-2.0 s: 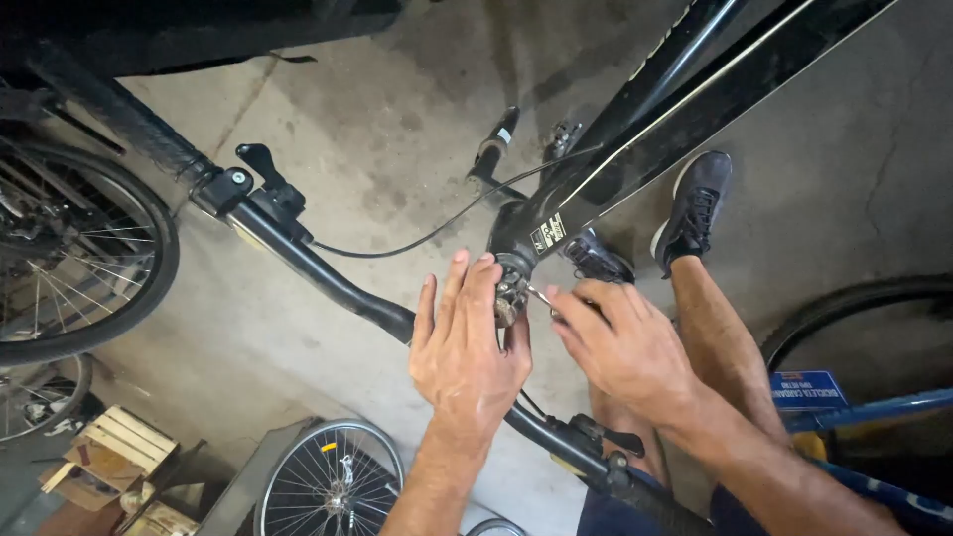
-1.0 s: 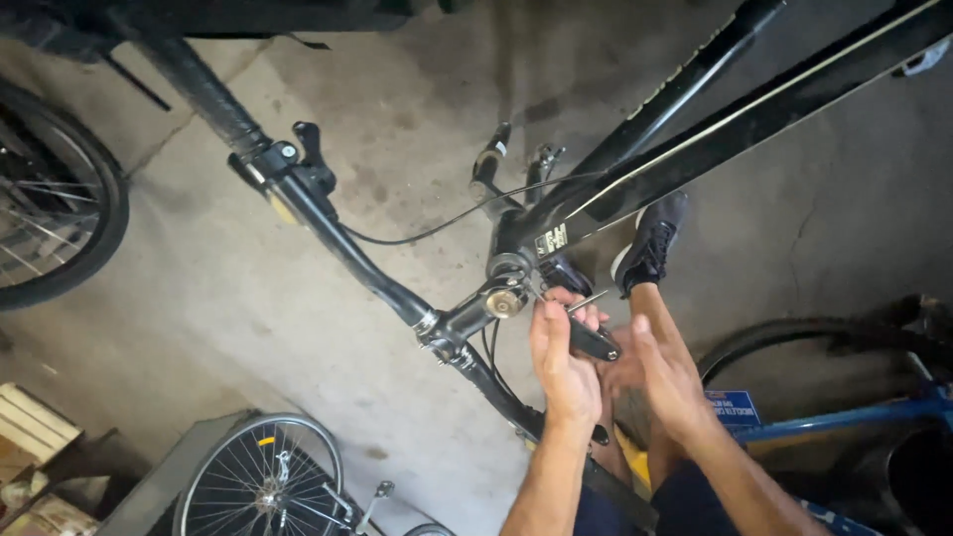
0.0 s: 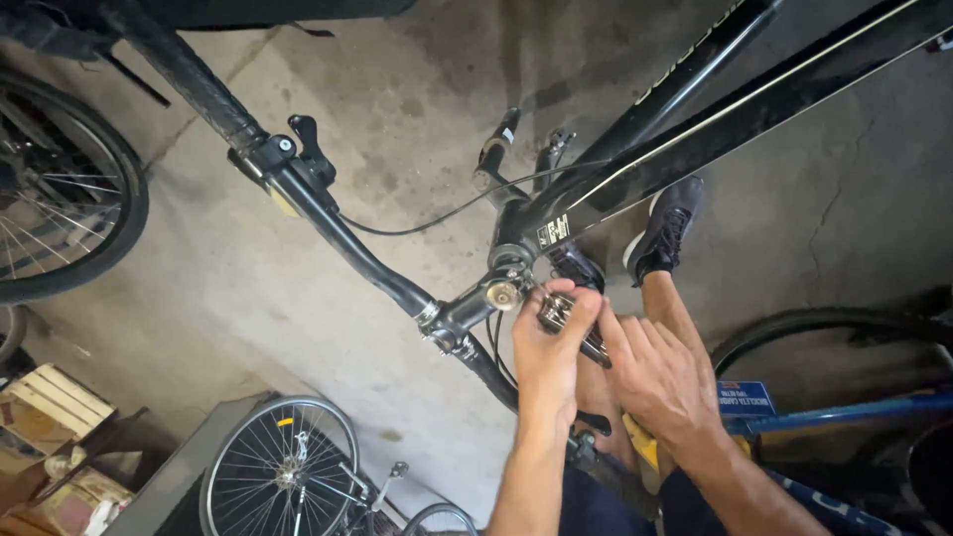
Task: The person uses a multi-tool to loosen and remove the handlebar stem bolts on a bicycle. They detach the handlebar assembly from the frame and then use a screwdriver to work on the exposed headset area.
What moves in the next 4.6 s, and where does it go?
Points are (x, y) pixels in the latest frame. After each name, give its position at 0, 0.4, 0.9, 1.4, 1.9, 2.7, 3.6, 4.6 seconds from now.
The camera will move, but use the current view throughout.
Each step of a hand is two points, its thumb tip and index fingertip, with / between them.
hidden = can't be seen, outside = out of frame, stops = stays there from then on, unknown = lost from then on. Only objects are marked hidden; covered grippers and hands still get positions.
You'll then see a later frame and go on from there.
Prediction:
black folding multi-tool: (575, 328) (583, 337) (578, 323) (594, 333) (604, 375) (472, 219) (422, 230) (435, 222)
left hand: (595, 295)/(574, 285) (578, 293)/(571, 290) (598, 290)/(579, 280) (631, 311)/(617, 318) (546, 384)/(602, 335) (503, 305)/(455, 300) (484, 310)/(448, 305) (494, 308)/(449, 306)
right hand: (612, 341)/(601, 308) (624, 316)/(579, 389) (576, 353)/(602, 322) (584, 359)/(600, 324) (621, 387)/(569, 363) (482, 200)/(487, 232) (449, 265)/(444, 253) (464, 235)/(437, 250)

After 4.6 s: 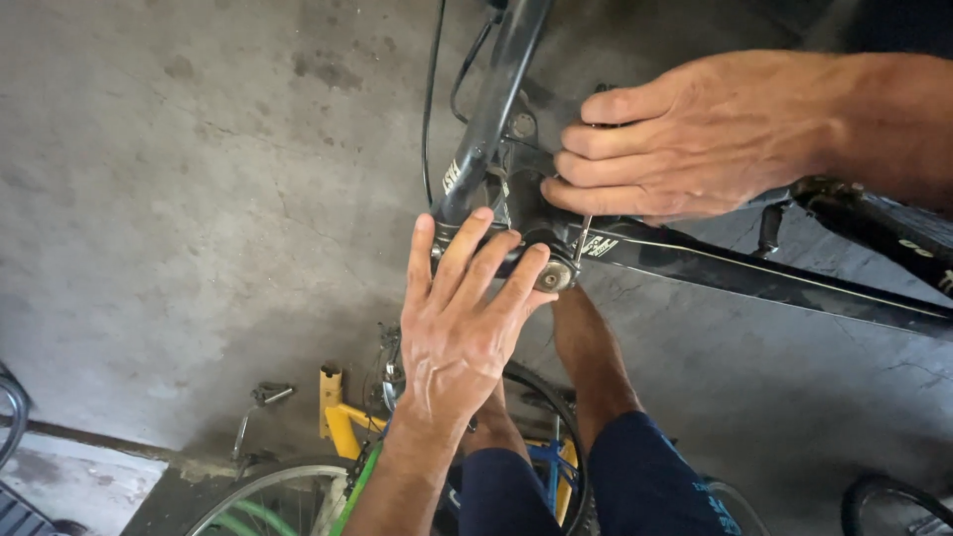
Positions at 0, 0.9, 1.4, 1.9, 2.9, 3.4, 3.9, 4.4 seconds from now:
black folding multi-tool: (599, 156) (600, 168) (721, 203) (662, 473) outside outside outside outside
left hand: (560, 283)/(542, 251) (558, 282)/(543, 251) (581, 301)/(556, 256) (625, 531)/(602, 466) outside outside outside outside
right hand: (621, 200)/(557, 179) (557, 175)/(566, 188) (667, 190)/(655, 124) (736, 459)/(637, 351) outside outside outside outside

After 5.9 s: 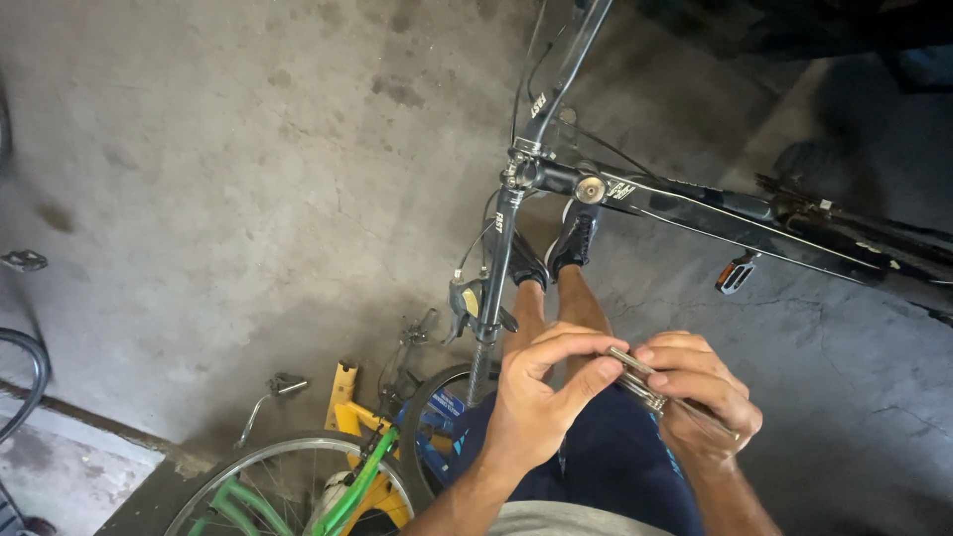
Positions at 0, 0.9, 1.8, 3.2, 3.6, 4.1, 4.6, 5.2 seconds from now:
black folding multi-tool: (643, 384) (616, 348) (616, 251) (617, 233) (615, 231) (625, 234) (618, 190) (617, 207)
left hand: (621, 363)/(624, 350) (645, 366)/(639, 362) (605, 198)/(616, 201) (533, 255)/(512, 232) (500, 251)/(483, 206) (493, 255)/(482, 209) (491, 253)/(479, 210) (615, 189)/(636, 188)
right hand: (659, 377)/(652, 382) (616, 367)/(603, 339) (602, 204)/(595, 233) (596, 188)/(593, 225) (584, 187)/(590, 217) (602, 192)/(603, 226) (643, 193)/(630, 179) (645, 180)/(589, 175)

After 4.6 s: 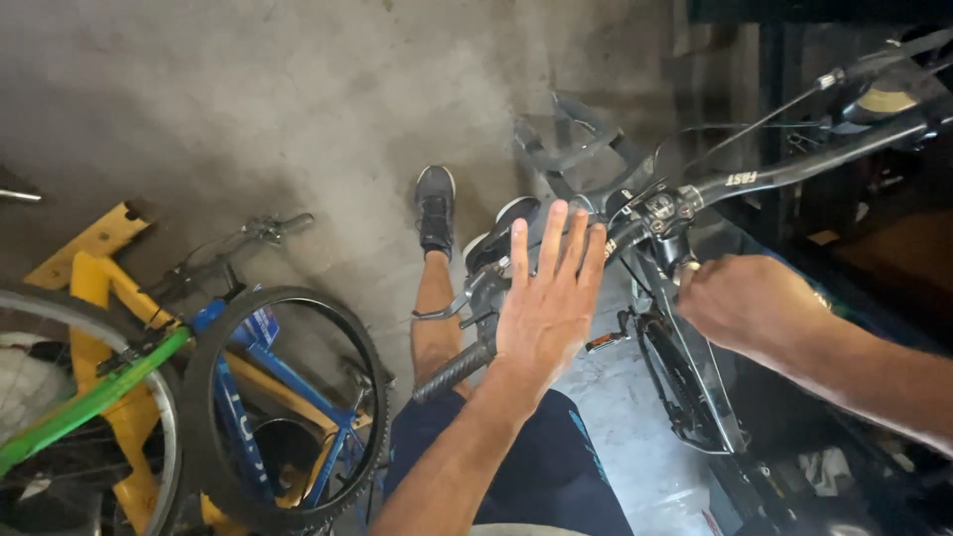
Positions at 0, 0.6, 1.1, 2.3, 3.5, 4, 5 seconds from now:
black folding multi-tool: (697, 283) (707, 306) (746, 332) (745, 343) (755, 336) (762, 339) (774, 331)
left hand: (571, 272)/(601, 225) (703, 284)/(725, 297) (713, 278)/(718, 292) (723, 303)/(768, 303) (722, 309)/(763, 325) (709, 314)/(756, 305) (706, 300)/(749, 303)
right hand: (723, 304)/(715, 282) (759, 307)/(728, 273) (721, 362)/(795, 318) (759, 358)/(802, 352) (727, 358)/(791, 320) (792, 383)/(759, 364) (809, 386)/(769, 340)

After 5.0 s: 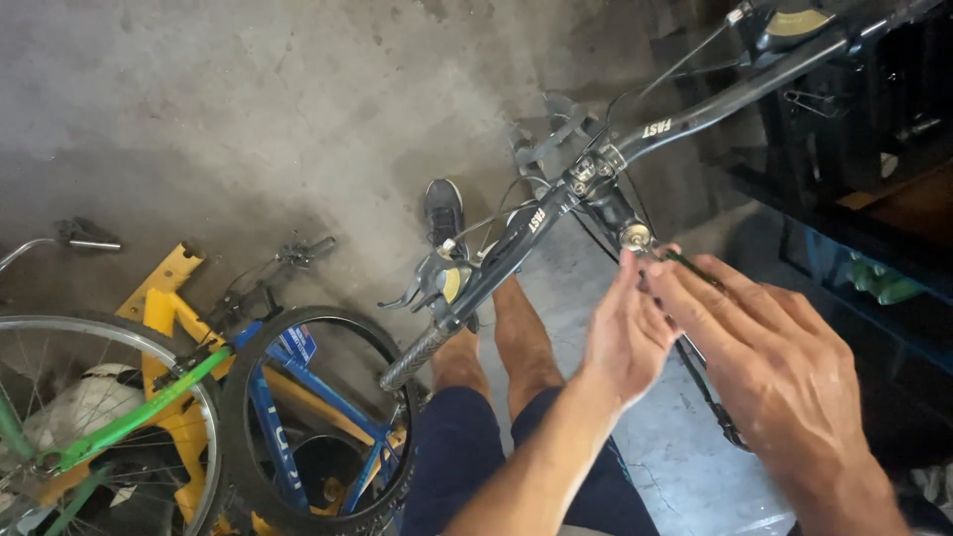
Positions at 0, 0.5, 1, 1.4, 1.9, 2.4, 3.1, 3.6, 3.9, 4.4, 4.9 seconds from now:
black folding multi-tool: (685, 271) (705, 284) (688, 279) (680, 281) (656, 277) (679, 282) (659, 257) (647, 288) (656, 285) (749, 327) (468, 366)
left hand: (626, 251)/(680, 252) (652, 262)/(663, 249) (626, 229)/(680, 245) (648, 243)/(669, 238) (634, 265)/(665, 240) (654, 238)/(679, 233) (631, 216)/(673, 232) (647, 237)/(662, 246) (655, 230)/(672, 252) (717, 267)/(726, 299) (480, 317)/(478, 349)
right hand: (709, 321)/(656, 273) (671, 304)/(752, 263) (730, 325)/(679, 274) (730, 315)/(746, 287) (695, 321)/(671, 264) (712, 303)/(724, 281) (677, 325)/(644, 316) (789, 328)/(785, 289) (760, 293)/(746, 258) (737, 285)/(739, 241) (636, 225)/(659, 250)

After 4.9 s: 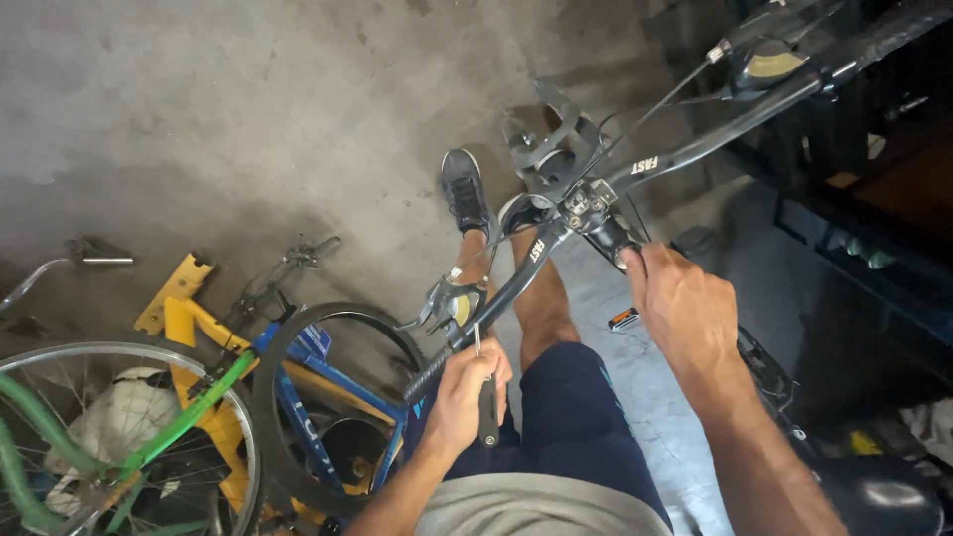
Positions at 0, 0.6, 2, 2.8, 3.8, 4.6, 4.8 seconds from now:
black folding multi-tool: (487, 402) (495, 403) (512, 399) (557, 331) (750, 354) (824, 314) outside
round metal headset cap with bolt: (631, 256) (628, 258) (628, 259) (638, 267) (740, 343) outside outside
left hand: (494, 358)/(494, 386) (498, 357)/(495, 383) (515, 354)/(513, 379) (602, 319)/(593, 305) (786, 356)/(795, 346) (867, 319)/(834, 321) outside
right hand: (628, 258)/(649, 277) (638, 275)/(647, 270) (640, 269)/(642, 264) (652, 271)/(656, 265) (739, 371)/(732, 325) outside outside

